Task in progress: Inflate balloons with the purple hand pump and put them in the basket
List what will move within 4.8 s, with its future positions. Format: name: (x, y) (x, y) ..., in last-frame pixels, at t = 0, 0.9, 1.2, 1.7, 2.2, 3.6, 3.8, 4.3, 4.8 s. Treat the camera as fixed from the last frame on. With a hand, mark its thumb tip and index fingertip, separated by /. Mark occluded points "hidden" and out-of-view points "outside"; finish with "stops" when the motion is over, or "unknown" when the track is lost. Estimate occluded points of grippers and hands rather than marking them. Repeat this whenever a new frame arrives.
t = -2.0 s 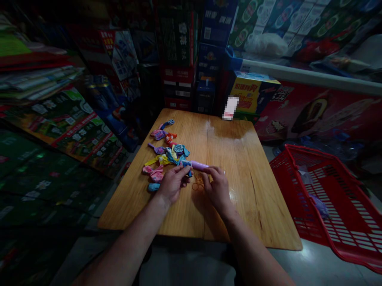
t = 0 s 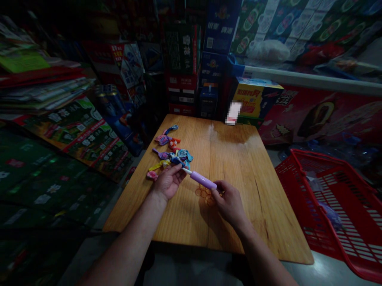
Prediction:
purple hand pump: (204, 181) (205, 180) (204, 180) (203, 179) (205, 177) (201, 172) (202, 173) (205, 175) (193, 166)
blue balloon with white print: (175, 161) (180, 163) (180, 163) (180, 163) (182, 165) (177, 164) (177, 165) (168, 159) (156, 158)
left hand: (182, 166)/(180, 163) (187, 169)/(185, 166) (189, 170)/(187, 167) (189, 173)/(188, 170) (193, 173)/(192, 169) (187, 167)/(188, 163) (187, 167)/(189, 163) (190, 169)/(191, 162) (181, 164)/(182, 158)
right hand: (215, 189)/(213, 187) (215, 188)/(213, 187) (214, 189)/(214, 186) (214, 190)/(213, 185) (217, 188)/(215, 183) (222, 178)/(223, 177) (223, 179)/(223, 176) (222, 181)/(223, 178) (231, 178)/(232, 175)

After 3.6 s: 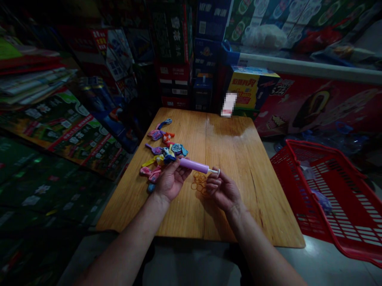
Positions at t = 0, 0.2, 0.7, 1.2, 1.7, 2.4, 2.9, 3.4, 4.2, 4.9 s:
purple hand pump: (195, 166) (195, 166) (199, 169) (186, 160) (195, 165) stops
blue balloon with white print: (169, 159) (170, 160) (159, 154) (145, 153) (158, 158) (160, 155) (160, 155) (156, 155) (161, 158) (161, 158)
left hand: (179, 161)/(181, 157) (180, 161)/(182, 157) (182, 163)/(184, 156) (172, 158)/(174, 152) (179, 161)/(180, 157) (179, 161)/(181, 158) (183, 164)/(186, 159) (179, 162)/(182, 157) (183, 165)/(185, 162) (180, 163)/(183, 159)
right hand: (216, 171)/(217, 170) (217, 171)/(217, 169) (216, 174)/(217, 171) (226, 171)/(226, 168) (224, 171)/(224, 168) (221, 172)/(222, 168) (216, 175)/(216, 171) (219, 173)/(220, 170) (216, 175)/(216, 171) (219, 172)/(220, 168)

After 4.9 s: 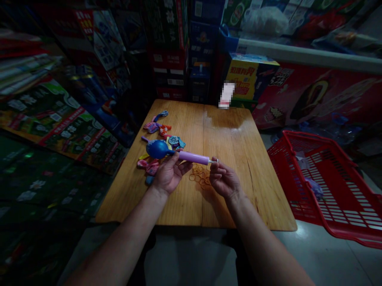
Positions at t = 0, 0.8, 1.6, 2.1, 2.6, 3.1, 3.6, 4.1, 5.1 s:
purple hand pump: (194, 158) (187, 153) (194, 161) (193, 159) (188, 155) (187, 154) (191, 157) (194, 159) (196, 161)
blue balloon with white print: (157, 149) (146, 147) (155, 151) (153, 149) (145, 146) (145, 147) (151, 148) (154, 149) (157, 152)

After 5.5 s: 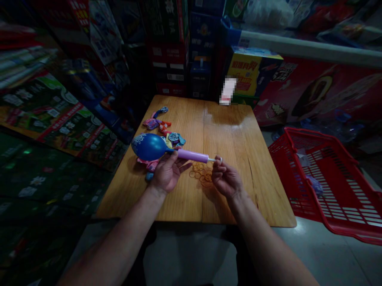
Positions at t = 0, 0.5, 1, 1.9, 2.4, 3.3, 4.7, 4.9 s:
purple hand pump: (193, 156) (187, 151) (185, 151) (195, 158) (195, 158) (186, 152) (195, 159) (193, 157)

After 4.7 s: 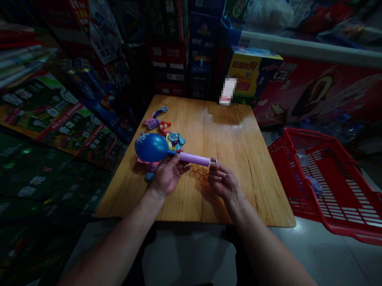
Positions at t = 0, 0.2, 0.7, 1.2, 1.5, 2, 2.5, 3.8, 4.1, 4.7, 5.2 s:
purple hand pump: (195, 160) (193, 157) (196, 159) (194, 159) (186, 153) (188, 153) (190, 156) (191, 157) stops
blue balloon with white print: (152, 148) (149, 146) (153, 144) (153, 146) (142, 144) (143, 145) (146, 144) (143, 146) (150, 145) (149, 148) (151, 145)
left hand: (179, 156)/(181, 151) (175, 152)/(177, 149) (179, 154)/(180, 150) (178, 154)/(180, 151) (172, 150)/(174, 146) (172, 151)/(175, 147) (172, 151)/(175, 147) (173, 153)/(175, 149) (175, 153)/(178, 149) stops
right hand: (214, 164)/(214, 160) (219, 162)/(219, 158) (216, 162)/(216, 159) (213, 163)/(212, 160) (222, 160)/(222, 157) (223, 160)/(223, 157) (223, 161)/(222, 157) (219, 163)/(220, 160) (218, 163)/(218, 160) (220, 163)/(221, 158) (216, 163)/(216, 160)

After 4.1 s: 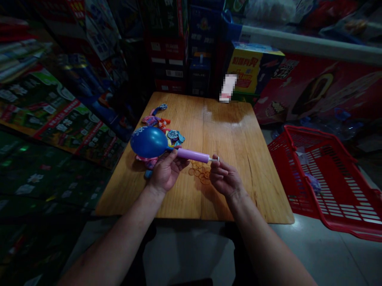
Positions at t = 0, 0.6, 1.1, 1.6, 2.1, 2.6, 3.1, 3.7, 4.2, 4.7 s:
purple hand pump: (193, 156) (193, 156) (193, 156) (194, 156) (195, 158) (194, 158) (186, 151) (187, 154) (181, 150) (185, 151)
blue balloon with white print: (149, 142) (148, 145) (150, 142) (149, 144) (151, 145) (145, 147) (137, 139) (138, 143) (134, 142) (138, 141)
left hand: (175, 151)/(177, 147) (174, 151)/(177, 147) (175, 151)/(178, 147) (178, 152)/(180, 148) (178, 153)/(181, 148) (174, 152)/(177, 147) (169, 148)/(173, 144) stops

